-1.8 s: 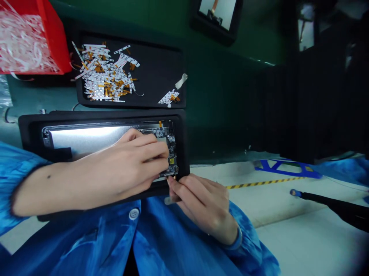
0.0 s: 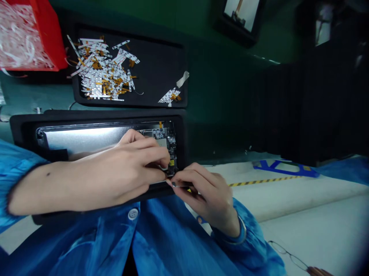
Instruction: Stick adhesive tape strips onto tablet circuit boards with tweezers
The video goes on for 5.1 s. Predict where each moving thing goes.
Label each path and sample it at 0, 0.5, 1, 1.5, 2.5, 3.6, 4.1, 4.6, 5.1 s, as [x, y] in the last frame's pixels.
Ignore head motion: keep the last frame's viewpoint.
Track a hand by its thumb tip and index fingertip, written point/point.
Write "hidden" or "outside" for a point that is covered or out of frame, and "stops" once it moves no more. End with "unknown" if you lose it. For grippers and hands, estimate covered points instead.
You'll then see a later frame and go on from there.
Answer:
metal tweezers: [187, 188] [179, 191] [188, 171] [203, 165] [182, 135] hidden hidden [179, 57] [143, 61]
open tablet in black foam tray: [103, 163] [103, 163] [103, 162] [110, 165] [113, 166] outside outside hidden hidden
open tablet in black foam tray: hidden hidden hidden hidden hidden [108, 161] [108, 161] [101, 168] [107, 166]
open tablet in black foam tray: [241, 13] [241, 13] [241, 13] [241, 13] [241, 13] outside hidden outside hidden
left hand: [158, 177]/[165, 183] [156, 175]/[162, 186] [158, 184]/[155, 182] [136, 135]/[142, 132] unknown
right hand: [173, 178]/[173, 184] [172, 184]/[170, 182] [167, 175]/[186, 177] [188, 158]/[182, 153] [185, 128]/[172, 124] outside outside/[250, 1] [164, 64]/[164, 69] [135, 70]/[134, 69]

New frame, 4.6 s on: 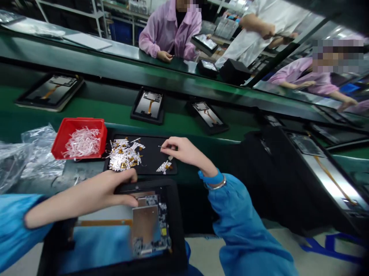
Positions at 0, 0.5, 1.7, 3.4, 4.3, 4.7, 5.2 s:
metal tweezers: [170, 148] [151, 147] [156, 142] [165, 194] [171, 186] [174, 173] [173, 173]
white adhesive strip with orange tab: hidden [140, 149] [146, 150] [158, 192] [153, 190] stops
left hand: [136, 198]/[129, 187] [133, 194]/[138, 185] [145, 144]/[142, 146] [95, 161]/[106, 154] [137, 190]/[147, 189] [138, 193]/[155, 190] [139, 190]/[154, 188]
right hand: [162, 151]/[162, 153] [145, 152]/[145, 151] [141, 153]/[150, 150] [163, 187]/[155, 190] [169, 189]/[156, 190] [164, 175]/[174, 174] [163, 176]/[174, 172]

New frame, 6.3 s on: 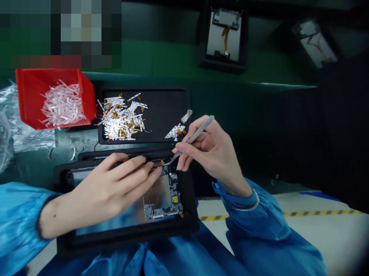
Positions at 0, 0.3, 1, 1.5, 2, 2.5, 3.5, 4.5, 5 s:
metal tweezers: [191, 140] [192, 139] [191, 139] [192, 140] [236, 177] [196, 242] [200, 223] [187, 239] [185, 238]
open tablet in black foam tray: [127, 202] [127, 202] [127, 202] [127, 202] [124, 200] [121, 202] [116, 203] [120, 198] [119, 195]
left hand: [138, 182]/[158, 171] [138, 182]/[158, 171] [136, 180]/[158, 170] [137, 179]/[158, 169] [142, 182]/[161, 171] [146, 168]/[156, 157] [176, 204]/[165, 198] [168, 210]/[164, 211] [161, 227]/[167, 223]
right hand: [174, 144]/[192, 138] [174, 143]/[193, 138] [173, 144]/[193, 138] [173, 145]/[191, 139] [231, 160]/[225, 184] [190, 232]/[184, 211] [189, 216]/[191, 222] [186, 227]/[180, 223] [183, 231]/[180, 223]

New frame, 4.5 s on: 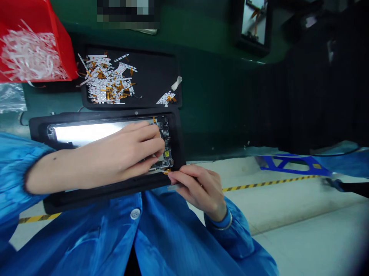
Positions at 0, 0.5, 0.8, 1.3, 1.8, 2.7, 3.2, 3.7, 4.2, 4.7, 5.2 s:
metal tweezers: [176, 186] [175, 184] [173, 182] [169, 179] [170, 179] [171, 182] [187, 179] [203, 171] [251, 64] [258, 57] [264, 51]
open tablet in black foam tray: [110, 157] [109, 156] [109, 156] [106, 157] [105, 157] [103, 156] [103, 155] [112, 156] [112, 149] [112, 146] [112, 143]
open tablet in black foam tray: [254, 21] [254, 21] [254, 21] [254, 21] [254, 21] [254, 21] [254, 21] [254, 21] [254, 21] outside outside
left hand: [159, 157]/[155, 162] [153, 175]/[158, 176] unknown
right hand: [175, 177]/[170, 175] [173, 178]/[169, 175] [171, 177]/[169, 175] [167, 175]/[168, 173] [169, 172]/[168, 173] [171, 175]/[169, 175] [176, 176]/[173, 177] [182, 170]/[181, 169] [249, 38]/[248, 32] unknown

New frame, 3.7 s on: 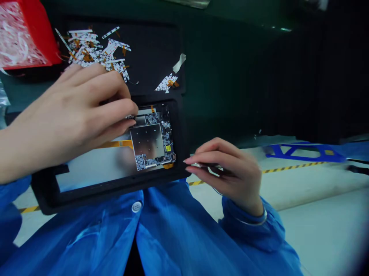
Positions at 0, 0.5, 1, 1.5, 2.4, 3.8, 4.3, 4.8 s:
metal tweezers: [209, 167] [276, 29] [285, 19] [293, 10] hidden hidden [199, 161] [187, 169]
open tablet in black foam tray: [105, 153] [106, 145] [106, 141] [107, 138] [109, 137] [106, 155] [102, 153] [103, 151]
left hand: [124, 118]/[126, 112] [167, 155]/[166, 160] unknown
right hand: [185, 165]/[184, 165] outside unknown

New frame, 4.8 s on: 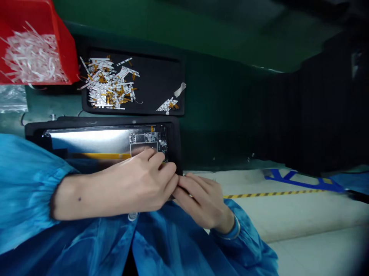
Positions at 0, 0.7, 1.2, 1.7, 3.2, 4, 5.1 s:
metal tweezers: [180, 187] [164, 196] [166, 200] [181, 208] hidden [172, 202] [170, 197]
left hand: [169, 178]/[158, 181] [136, 174]/[147, 169] [144, 186]/[157, 186] unknown
right hand: [171, 191]/[167, 187] [166, 185]/[163, 183] [165, 188]/[163, 184] [178, 199]/[162, 185] unknown

